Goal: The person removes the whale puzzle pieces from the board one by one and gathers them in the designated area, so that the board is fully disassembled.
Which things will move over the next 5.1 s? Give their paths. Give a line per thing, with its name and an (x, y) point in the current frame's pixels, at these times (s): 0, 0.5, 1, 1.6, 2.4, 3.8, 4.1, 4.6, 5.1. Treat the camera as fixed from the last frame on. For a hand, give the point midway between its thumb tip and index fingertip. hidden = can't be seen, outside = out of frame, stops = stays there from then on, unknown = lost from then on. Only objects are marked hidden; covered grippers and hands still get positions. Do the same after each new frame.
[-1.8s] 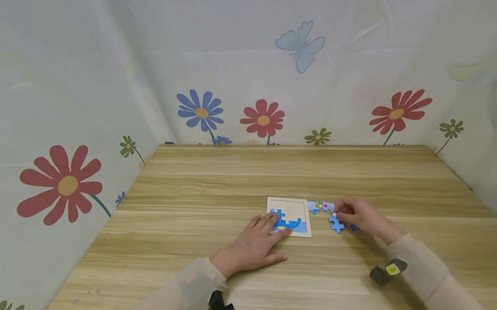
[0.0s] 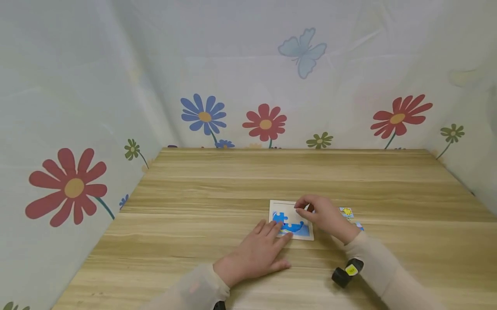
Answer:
blue whale-head puzzle piece: (280, 218) (278, 218) (278, 217) (279, 218) (284, 212) (323, 218) (325, 224) stops
right hand: (291, 209) (274, 214) (275, 215) (276, 213) (280, 205) (317, 209) (318, 215) (316, 216) (314, 215)

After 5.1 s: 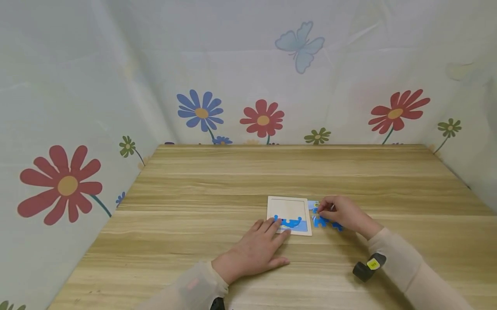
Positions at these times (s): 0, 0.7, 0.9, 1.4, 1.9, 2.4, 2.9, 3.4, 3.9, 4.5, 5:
blue whale-tail corner puzzle piece: (300, 225) (300, 225) (300, 225) (300, 225) (301, 225) (302, 223) (307, 221) (324, 220) (341, 223) (355, 230) (363, 236)
right hand: (312, 211) (303, 212) (299, 215) (296, 218) (296, 217) (297, 216) (302, 213) (318, 211) (332, 214) (347, 220) (352, 225)

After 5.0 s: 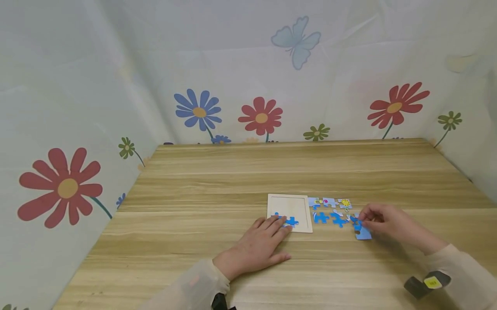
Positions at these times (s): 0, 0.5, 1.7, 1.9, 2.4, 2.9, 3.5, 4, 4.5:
blue whale-belly edge puzzle piece: (291, 222) (291, 222) (291, 222) (286, 223) (286, 222) (289, 220) (302, 212) (326, 208) (341, 218)
right hand: (352, 221) (353, 222) (289, 216) (284, 218) (286, 217) (287, 214) (301, 206) (321, 201) (335, 210)

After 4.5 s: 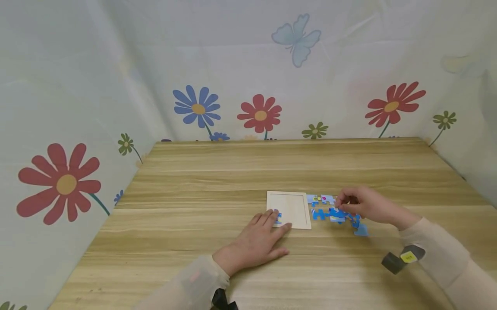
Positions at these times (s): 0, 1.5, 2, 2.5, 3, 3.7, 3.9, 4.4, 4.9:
blue whale-belly edge puzzle piece: (336, 215) (341, 231) (346, 232) stops
left hand: (284, 234) (284, 234) (283, 234) (280, 228) (270, 214) (268, 216) stops
right hand: (331, 207) (334, 222) (327, 216) (310, 210) (298, 205) (276, 211) stops

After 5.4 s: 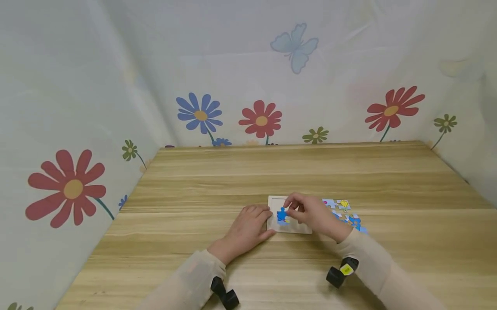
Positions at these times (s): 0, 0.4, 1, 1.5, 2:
blue whale-chin corner puzzle piece: (282, 215) (295, 215) (318, 224) (320, 232) hidden
right hand: (280, 209) (294, 208) (314, 217) (316, 224) unknown

